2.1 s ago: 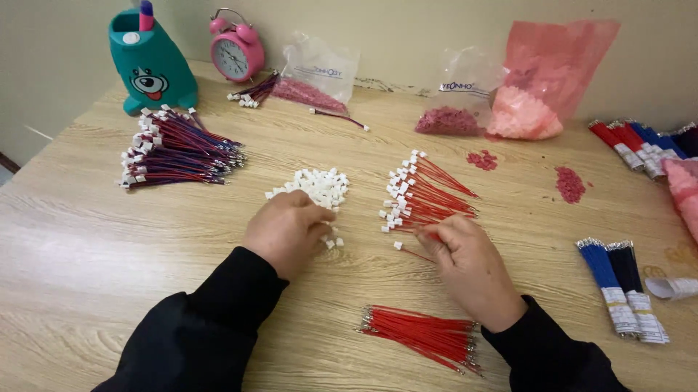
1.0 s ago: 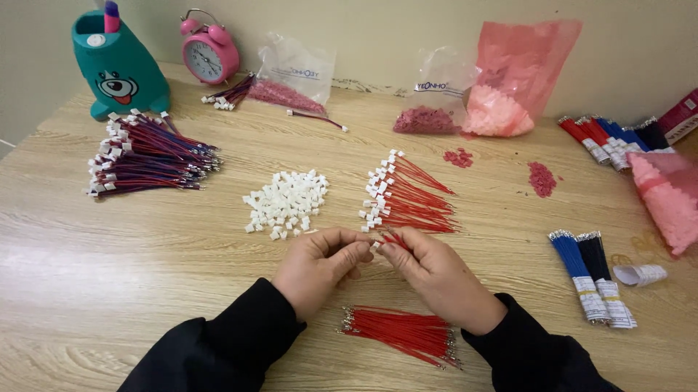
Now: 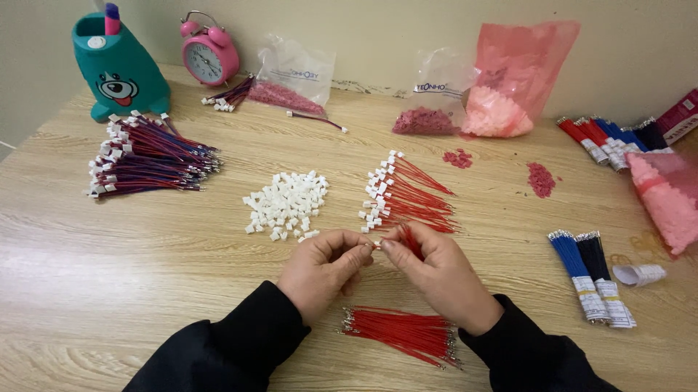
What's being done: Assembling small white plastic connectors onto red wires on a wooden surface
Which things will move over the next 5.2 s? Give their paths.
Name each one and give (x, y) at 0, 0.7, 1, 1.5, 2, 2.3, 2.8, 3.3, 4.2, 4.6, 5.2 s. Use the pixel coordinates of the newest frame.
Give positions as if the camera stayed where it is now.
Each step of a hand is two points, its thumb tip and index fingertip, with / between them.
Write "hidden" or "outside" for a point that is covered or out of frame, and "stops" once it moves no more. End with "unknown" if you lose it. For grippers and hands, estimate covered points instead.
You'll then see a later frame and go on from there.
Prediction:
small bunch of red wires: (410, 240) (413, 239) (413, 241) (408, 244) (402, 248) (396, 253) (446, 202) (393, 235) (398, 248) stops
small white connector: hidden (362, 244) (362, 244) (366, 247) (367, 249) (372, 252) (378, 246) (364, 254) hidden hidden hidden
small white connector: hidden hidden hidden hidden hidden hidden hidden (310, 242) (345, 247) (362, 249) (369, 246)
left hand: (370, 248)/(372, 253) (360, 249)/(369, 239) (359, 247)/(361, 237) (359, 249)/(368, 240) (361, 250)/(371, 241) (367, 252)/(372, 247) (372, 249)/(378, 238) (310, 244)/(313, 235) (368, 254)/(370, 254) (357, 243)/(363, 240) (364, 246)/(366, 245)
right hand: (384, 246)/(382, 250) (385, 248)/(381, 250) (385, 251)/(381, 250) (384, 256)/(381, 251) (388, 256)/(390, 257) (382, 258)/(391, 266) (433, 207)/(420, 206) (390, 247)/(389, 245) (381, 256)/(378, 255) (381, 254)/(374, 252) (383, 256)/(386, 259)

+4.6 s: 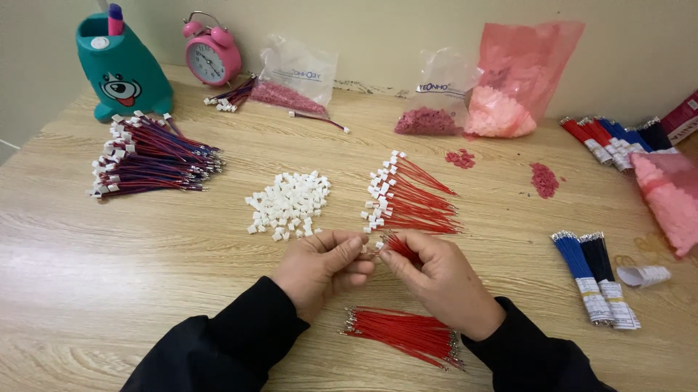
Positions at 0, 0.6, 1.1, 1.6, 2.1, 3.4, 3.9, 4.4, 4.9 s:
small bunch of red wires: (401, 248) (396, 250) (392, 256) (406, 232) (414, 225) (396, 250) (396, 252) (403, 245) (405, 245)
left hand: (359, 244)/(365, 241) (366, 247)/(368, 246) (371, 249)/(371, 251) (318, 221)/(318, 216) (326, 232)/(321, 233) (370, 253)/(373, 255) (377, 254)/(380, 253) (358, 247)/(370, 237) (361, 249)/(368, 239)
right hand: (383, 255)/(376, 253) (386, 257)/(388, 260) (381, 261)/(379, 261) (394, 240)/(390, 239) (403, 234)/(391, 231) (379, 258)/(381, 261) (376, 259)/(383, 268) (382, 252)/(379, 257) (384, 254)/(384, 261)

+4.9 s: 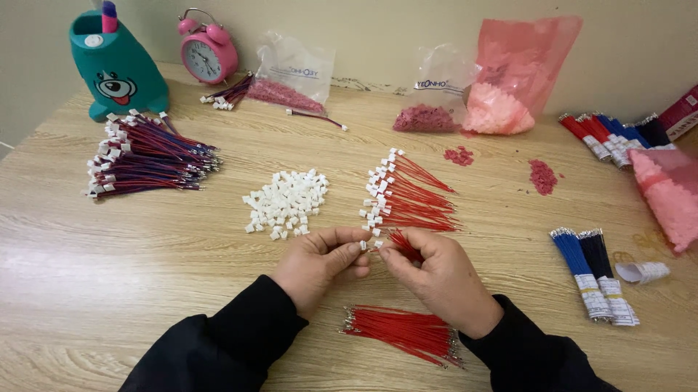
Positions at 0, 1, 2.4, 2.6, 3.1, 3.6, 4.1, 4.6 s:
small bunch of red wires: (404, 244) (392, 254) (390, 240) (391, 245) (400, 247) (396, 248) (390, 252) (388, 255)
left hand: (359, 248)/(367, 237) (367, 251)/(376, 243) (331, 244)/(331, 244) (364, 256)/(366, 253) (362, 249)/(369, 249) (359, 250)/(371, 245) (361, 249)/(369, 244) (369, 250)/(374, 252)

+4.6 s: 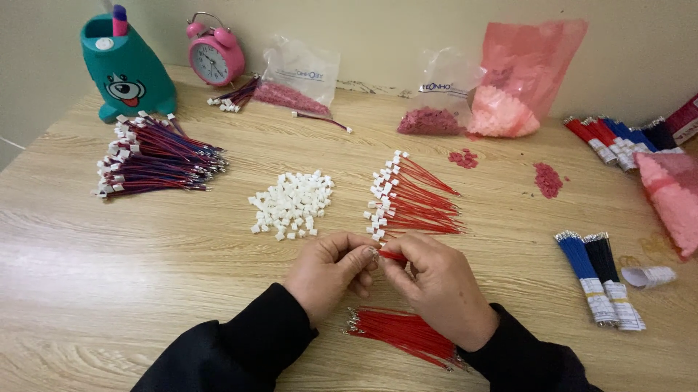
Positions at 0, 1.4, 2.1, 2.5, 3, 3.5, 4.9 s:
small bunch of red wires: (393, 256) (396, 253) (404, 246) (404, 248) (401, 248) (397, 249) (394, 250)

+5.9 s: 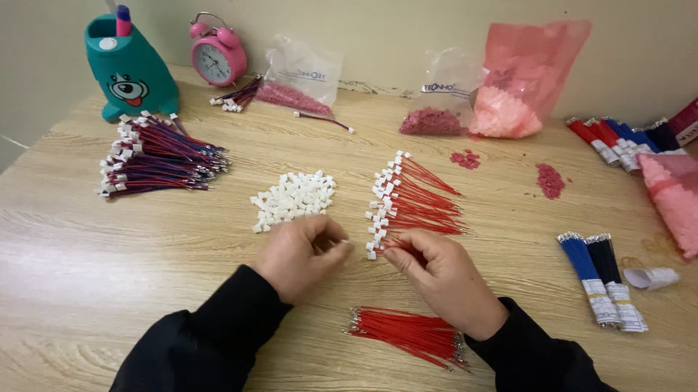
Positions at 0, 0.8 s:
left hand: (350, 248)/(343, 244) (376, 256)/(376, 257)

